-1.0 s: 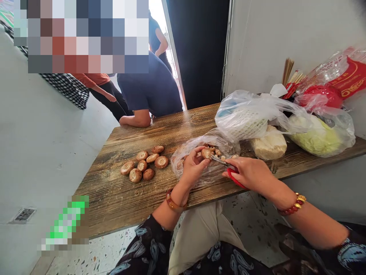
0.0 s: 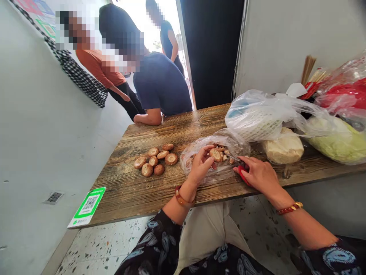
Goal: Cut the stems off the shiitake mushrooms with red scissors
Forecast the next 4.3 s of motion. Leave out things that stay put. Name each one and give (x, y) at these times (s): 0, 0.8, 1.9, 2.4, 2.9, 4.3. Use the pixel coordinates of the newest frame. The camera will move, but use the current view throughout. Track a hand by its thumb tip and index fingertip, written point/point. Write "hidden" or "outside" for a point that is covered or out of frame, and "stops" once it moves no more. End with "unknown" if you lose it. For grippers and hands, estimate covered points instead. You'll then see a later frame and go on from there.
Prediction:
shiitake mushroom: (216, 155) (205, 155) (213, 149) (216, 152) stops
left hand: (215, 158)/(214, 148) (157, 157)/(157, 153) (212, 156)/(214, 147) (218, 157)/(215, 145) (222, 162)/(218, 145) (224, 164)/(214, 150)
right hand: (236, 168)/(238, 158) (237, 167)/(238, 158) (238, 166)/(239, 157) (236, 167)/(238, 157) (240, 170)/(238, 159) (237, 173)/(242, 170)

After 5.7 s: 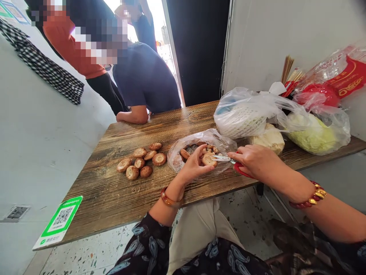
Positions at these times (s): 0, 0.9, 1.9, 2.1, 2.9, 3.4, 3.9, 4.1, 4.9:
red-handled scissors: (234, 163) (237, 166) (233, 164) (229, 162) (223, 159) (225, 158) (227, 166) (226, 164) (228, 167)
shiitake mushroom: (209, 159) (213, 161) (209, 157) (206, 155) (205, 156) (203, 151) stops
left hand: (215, 168)/(209, 146) (217, 173)/(215, 155) (211, 163)/(211, 151) (208, 157)/(208, 152) (203, 152)/(205, 153) (208, 157)/(203, 147) (206, 156)/(202, 142) (199, 149)/(201, 143) (212, 161)/(205, 144)
right hand: (237, 164)/(232, 158) (241, 167)/(236, 163) (229, 169)/(224, 159) (229, 163)/(224, 154) (226, 158)/(219, 150) (223, 161)/(219, 151) (220, 171)/(220, 168) (218, 169)/(221, 168) (222, 172)/(224, 170)

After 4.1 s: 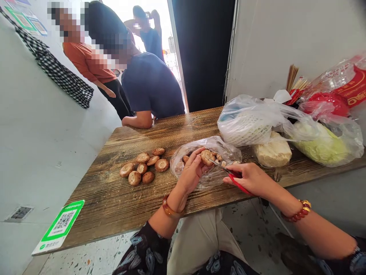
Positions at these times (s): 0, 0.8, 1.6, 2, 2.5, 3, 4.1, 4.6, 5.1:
shiitake mushroom: (208, 157) (209, 159) (210, 158) (208, 156) (209, 159) (207, 160) hidden (153, 149) (156, 145)
left hand: (203, 156)/(205, 150) (216, 169)/(209, 151) (212, 167)/(208, 149) (208, 161)/(204, 148) (206, 159)/(207, 153) (203, 158)/(207, 153) unknown
right hand: (223, 179)/(225, 177) (226, 181)/(229, 180) (224, 178)/(227, 176) (229, 176)/(227, 167) (222, 177)/(221, 169) (225, 172)/(225, 167) stops

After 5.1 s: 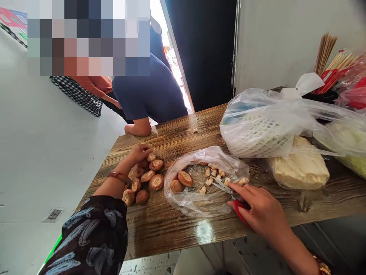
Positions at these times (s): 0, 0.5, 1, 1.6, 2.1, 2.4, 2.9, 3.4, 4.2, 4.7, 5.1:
red-handled scissors: (234, 196) (234, 195) (237, 194) (242, 191) (250, 186) (250, 188) (247, 190) (247, 190) (247, 190) (245, 188) (241, 196)
shiitake mushroom: hidden hidden hidden hidden hidden (203, 211) (203, 211) (203, 211) (203, 211) (211, 186) (190, 219)
clear plastic mushroom bag: (205, 180) (205, 180) (205, 180) (205, 180) (211, 175) (205, 174) (204, 177) (199, 176) stops
cut mushroom stem piece: (195, 131) (195, 131) (195, 131) (206, 172) hidden hidden hidden hidden hidden hidden hidden
cut mushroom stem piece: hidden hidden hidden hidden hidden hidden (220, 208) (228, 200) hidden hidden hidden
left hand: (154, 150)/(151, 153) (173, 142)/(175, 144) (194, 137)/(197, 138) (202, 181)/(211, 181) (217, 160)/(223, 153) (207, 147)/(211, 151) (205, 154)/(209, 156) (224, 223)/(231, 218) (214, 185)/(221, 180) (216, 173)/(215, 159) (211, 192)/(207, 167)
right hand: (235, 200)/(228, 185) (234, 200)/(228, 185) (234, 197)/(229, 182) (236, 195)/(236, 180) (242, 190)/(243, 175) (241, 191)/(243, 175) (239, 192)/(242, 176) (239, 193)/(241, 177) (238, 192)/(240, 177) (238, 191)/(240, 177) (234, 201)/(233, 182)

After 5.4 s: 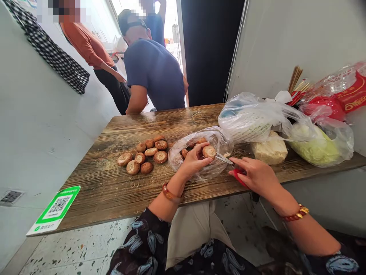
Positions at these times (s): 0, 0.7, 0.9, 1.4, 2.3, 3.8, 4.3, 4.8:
red-handled scissors: (235, 167) (235, 165) (232, 164) (231, 165) (238, 164) (232, 165) (233, 165) (228, 162)
shiitake mushroom: (209, 152) (211, 153) (211, 152) (211, 153) (215, 156) (208, 162) (206, 156) (208, 150)
left hand: (214, 160)/(211, 145) (214, 161)/(210, 145) (214, 161)/(209, 144) (215, 161)/(210, 145) (217, 161)/(218, 151) (208, 149)/(214, 158) (205, 147)/(209, 151) (207, 150)/(210, 143)
right hand: (232, 171)/(229, 160) (231, 170)/(229, 160) (228, 171)/(228, 161) (230, 167)/(230, 163) (238, 164)/(235, 160) (236, 168)/(232, 163) (232, 171)/(229, 161) (223, 167)/(223, 157)

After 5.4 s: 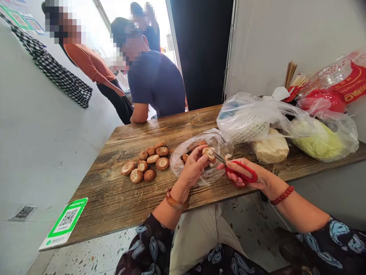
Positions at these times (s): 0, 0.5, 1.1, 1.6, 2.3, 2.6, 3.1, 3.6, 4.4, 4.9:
shiitake mushroom: (208, 154) (199, 148) (202, 151) (200, 152) (200, 152) (200, 152) (200, 152) (200, 152) (200, 152) hidden
shiitake mushroom: (185, 157) (185, 157) (185, 157) (185, 157) (185, 157) (188, 161) (187, 157) (158, 155) stops
left hand: (209, 156)/(208, 147) (199, 151)/(196, 141) (201, 153)/(200, 144) (156, 150)/(155, 140) (174, 157)/(177, 151) (185, 163)/(191, 163) (182, 164)/(188, 162) (156, 162)/(160, 159) (184, 150)/(186, 144) (206, 149)/(201, 147)
right hand: (224, 163)/(217, 172) (224, 164)/(225, 161) (225, 163)/(228, 154) stops

